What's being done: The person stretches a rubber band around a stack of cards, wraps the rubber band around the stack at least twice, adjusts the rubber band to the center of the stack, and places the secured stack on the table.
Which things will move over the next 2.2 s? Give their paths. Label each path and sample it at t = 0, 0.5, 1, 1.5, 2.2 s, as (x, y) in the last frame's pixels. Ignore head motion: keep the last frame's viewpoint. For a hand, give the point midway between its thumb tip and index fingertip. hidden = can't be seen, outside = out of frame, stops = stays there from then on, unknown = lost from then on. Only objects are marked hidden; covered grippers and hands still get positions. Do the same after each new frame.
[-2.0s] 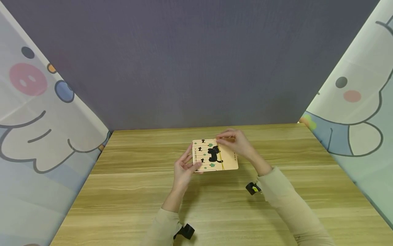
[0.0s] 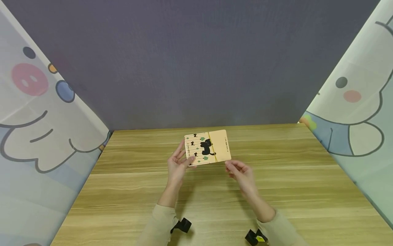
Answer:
right hand: (229, 167) (221, 166) (213, 168) (218, 167) (211, 168)

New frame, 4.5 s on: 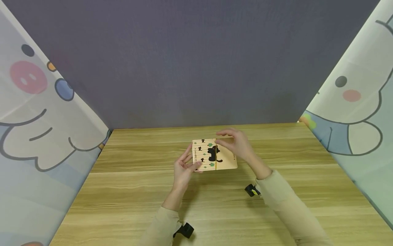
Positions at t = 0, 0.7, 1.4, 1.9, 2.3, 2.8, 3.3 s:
right hand: (216, 140) (216, 144) (217, 142) (215, 144) (219, 137) (231, 137) (234, 146)

